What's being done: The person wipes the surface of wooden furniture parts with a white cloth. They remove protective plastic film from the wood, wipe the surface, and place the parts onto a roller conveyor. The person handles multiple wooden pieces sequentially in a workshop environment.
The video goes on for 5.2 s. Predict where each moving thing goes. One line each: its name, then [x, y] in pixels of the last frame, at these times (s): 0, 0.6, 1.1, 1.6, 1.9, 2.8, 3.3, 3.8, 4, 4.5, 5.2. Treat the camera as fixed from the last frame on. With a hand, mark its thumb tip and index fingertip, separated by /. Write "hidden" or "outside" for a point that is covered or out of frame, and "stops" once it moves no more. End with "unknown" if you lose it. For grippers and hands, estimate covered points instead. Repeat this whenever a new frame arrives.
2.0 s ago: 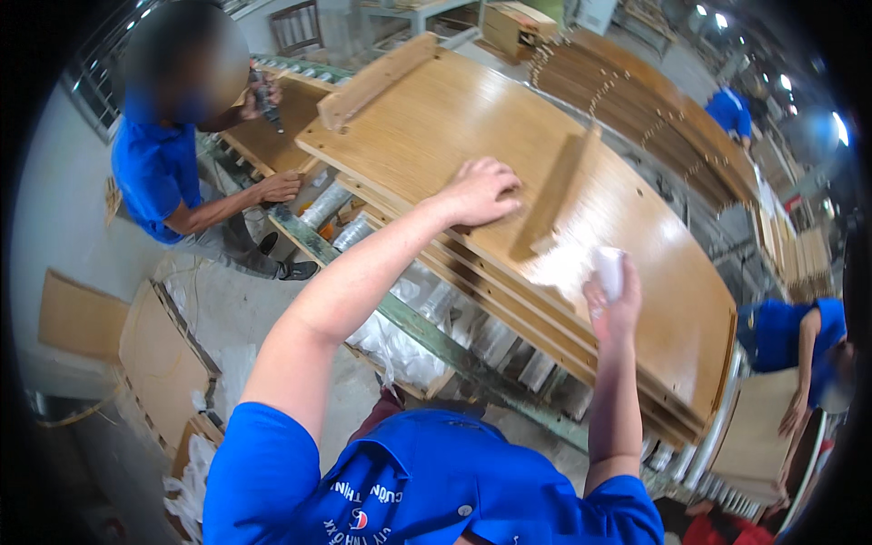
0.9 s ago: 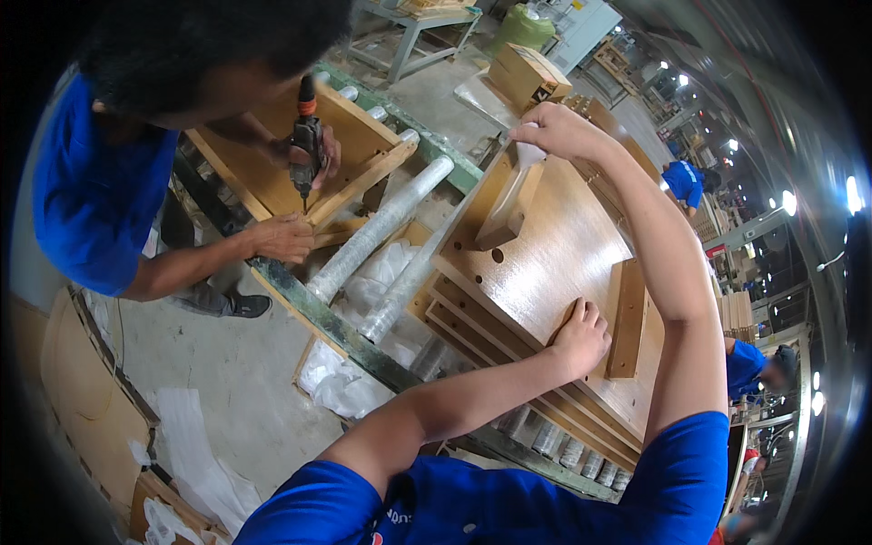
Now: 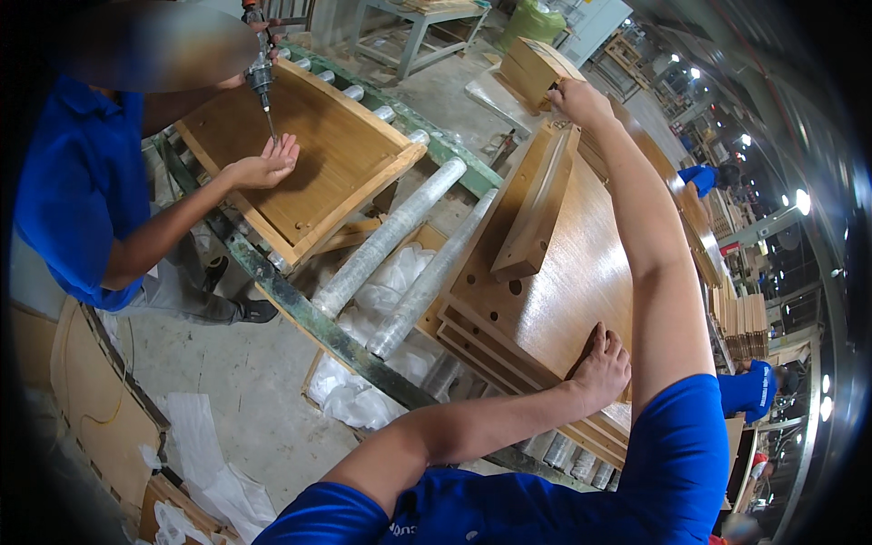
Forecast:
small white plastic glue bag: [561, 112] [552, 126] [538, 157] [527, 180] [502, 220] [508, 284] [504, 294] [588, 360] [608, 386] [612, 398] [646, 436]
left hand: [620, 373]/[623, 354] [619, 374]/[619, 356] [617, 370]/[617, 354] [617, 368]/[617, 354] [615, 366]/[619, 347] [640, 360]/[646, 329] [619, 410]/[627, 394] [433, 452]/[439, 448] [395, 451]/[401, 447] [415, 439]/[423, 436] [448, 449]/[451, 447]
right hand: [546, 91]/[561, 97] [539, 102]/[555, 111] [524, 132]/[543, 141] [516, 153]/[532, 163] [488, 198]/[509, 202] [487, 269]/[514, 266] [500, 288]/[513, 281] [586, 347]/[591, 349] [611, 373]/[613, 378] [619, 388]/[619, 394] [657, 426]/[650, 431]

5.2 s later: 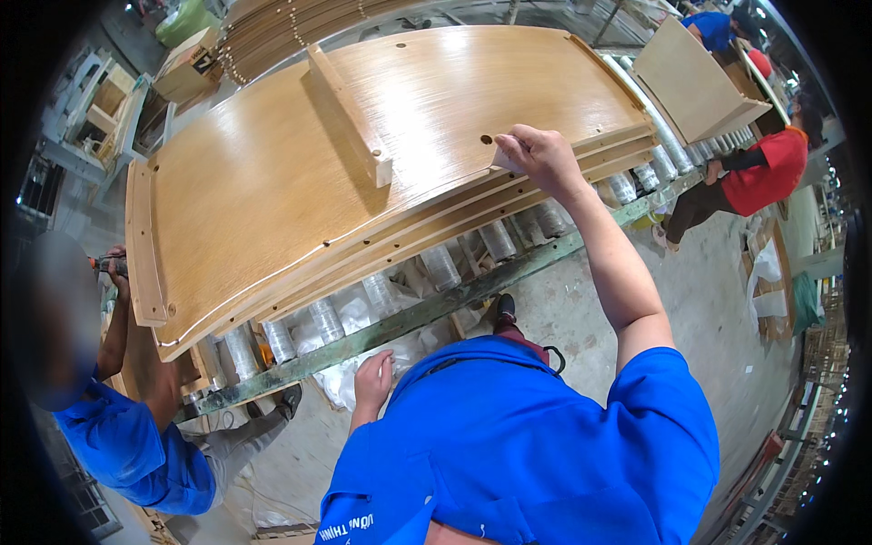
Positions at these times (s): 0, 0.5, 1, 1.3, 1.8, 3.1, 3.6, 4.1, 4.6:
small white plastic glue bag: [507, 158] [521, 153] [595, 131] [607, 130] [625, 126] [667, 140] [617, 262] [593, 234] hidden
left hand: [388, 360]/[391, 354] [407, 342]/[410, 336] [443, 319]/[444, 314] [459, 307]/[461, 302] [477, 297]/[477, 294] [496, 308]/[492, 306] [511, 398]/[506, 393] [526, 483]/[520, 482] [574, 465]/[569, 463]
right hand: [497, 139]/[509, 147] [517, 136]/[526, 146] [595, 115]/[595, 126] [609, 115]/[608, 127] [628, 113]/[626, 124] [673, 137]/[666, 136] [618, 258]/[615, 251] [588, 223]/[583, 222] [543, 276]/[544, 280]

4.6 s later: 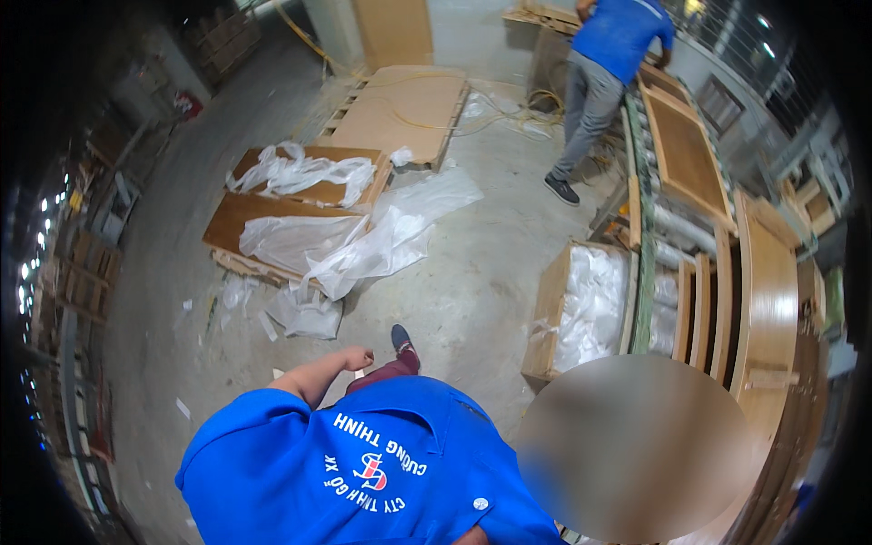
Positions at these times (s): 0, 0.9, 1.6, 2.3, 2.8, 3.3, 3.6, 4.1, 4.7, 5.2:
large tan cardboard sheet: [402, 113] [402, 113] [402, 113] [408, 129] [412, 138] [405, 114] [391, 86] [403, 41] [392, 25] [393, 24]
small crumpled white wrapping scrap: [401, 157] [401, 157] [401, 157] [401, 157] [401, 157] [416, 145] [418, 87] [393, 56] hidden hidden
left hand: [377, 364]/[377, 362] [377, 213]/[378, 220] [396, 162]/[394, 172] [402, 165]/[395, 172] [385, 166]/[392, 173] [395, 142]/[401, 151] [404, 87]/[403, 92] [382, 64]/[380, 66] [333, 6]/[328, 20] [363, 0]/[363, 6]
right hand: [555, 469]/[551, 468] [542, 221]/[537, 221] [484, 123]/[482, 130] [445, 146]/[443, 155] [450, 150]/[451, 159] [456, 130]/[458, 142] [462, 90]/[461, 100] [458, 14]/[456, 15] outside outside

